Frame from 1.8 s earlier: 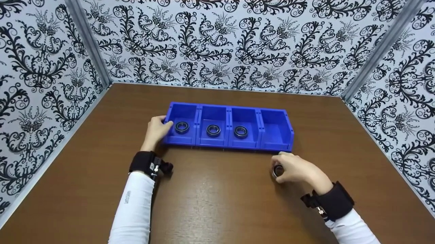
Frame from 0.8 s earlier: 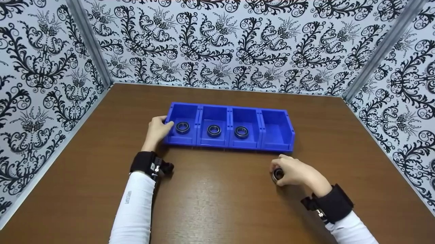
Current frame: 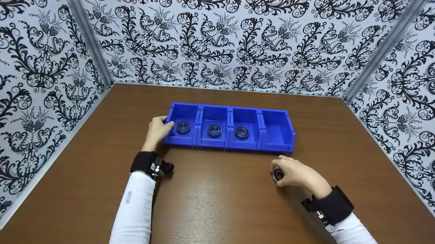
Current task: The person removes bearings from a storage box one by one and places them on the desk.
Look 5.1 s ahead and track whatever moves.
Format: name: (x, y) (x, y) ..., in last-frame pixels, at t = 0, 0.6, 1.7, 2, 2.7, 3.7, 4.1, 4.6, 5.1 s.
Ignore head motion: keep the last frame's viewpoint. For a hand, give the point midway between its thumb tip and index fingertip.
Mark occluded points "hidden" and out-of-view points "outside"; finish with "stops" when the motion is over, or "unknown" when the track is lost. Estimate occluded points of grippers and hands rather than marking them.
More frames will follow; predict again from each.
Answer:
right hand: (276, 181) (276, 182) (277, 177) (277, 172) (273, 160) (266, 147) (262, 142) (256, 139) (252, 136)

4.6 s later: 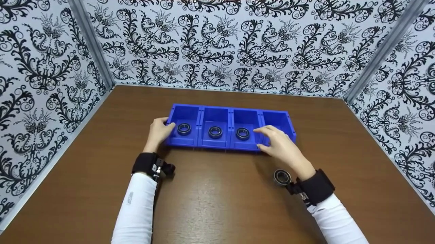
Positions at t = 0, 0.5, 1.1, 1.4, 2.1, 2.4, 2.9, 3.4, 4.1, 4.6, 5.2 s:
right hand: (257, 140) (253, 137) (248, 134) (246, 132) (242, 130) (241, 129) (241, 130) (240, 132) (240, 135) stops

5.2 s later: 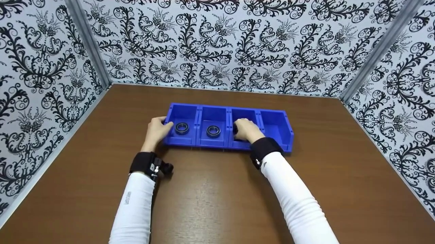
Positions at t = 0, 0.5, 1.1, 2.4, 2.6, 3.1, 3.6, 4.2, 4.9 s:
black and silver ball bearing: (237, 129) (236, 129) (237, 129) (238, 127) (239, 127) (240, 125) (240, 123) stops
right hand: (238, 135) (237, 136) (237, 135) (238, 133) (238, 132) (239, 129) (239, 127) stops

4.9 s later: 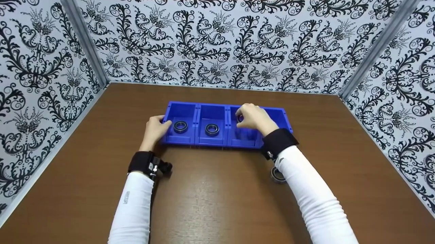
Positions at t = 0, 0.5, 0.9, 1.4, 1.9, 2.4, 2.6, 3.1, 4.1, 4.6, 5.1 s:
black and silver ball bearing: (241, 119) (242, 118) (242, 119) (243, 119) (243, 121) (243, 122) (243, 123) (243, 126) (244, 133) (244, 137) (245, 141)
right hand: (239, 123) (240, 123) (240, 123) (240, 124) (240, 125) (241, 127) (242, 129) (242, 134) (244, 140) (244, 143) (244, 146)

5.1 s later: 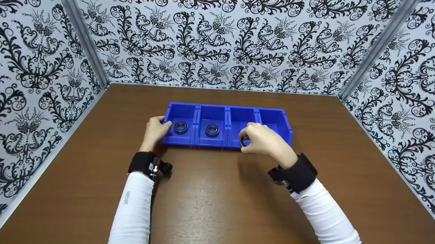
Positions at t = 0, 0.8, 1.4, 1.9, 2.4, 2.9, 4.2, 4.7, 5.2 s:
black and silver ball bearing: (245, 142) (245, 148) (245, 154) (245, 158) (245, 162) (245, 165) (243, 173) stops
right hand: (244, 147) (244, 154) (245, 160) (244, 165) (244, 169) (245, 172) (244, 179) stops

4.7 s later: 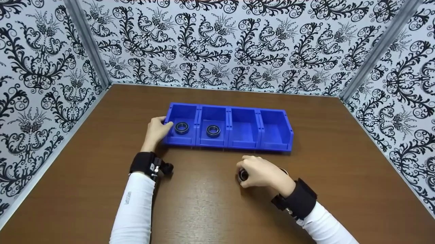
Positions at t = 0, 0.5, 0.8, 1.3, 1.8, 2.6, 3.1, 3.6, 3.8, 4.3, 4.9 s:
right hand: (244, 181) (243, 181) (242, 180) (243, 180) (243, 181) (242, 181) (242, 181) (241, 180) (241, 179) (245, 170) (256, 159)

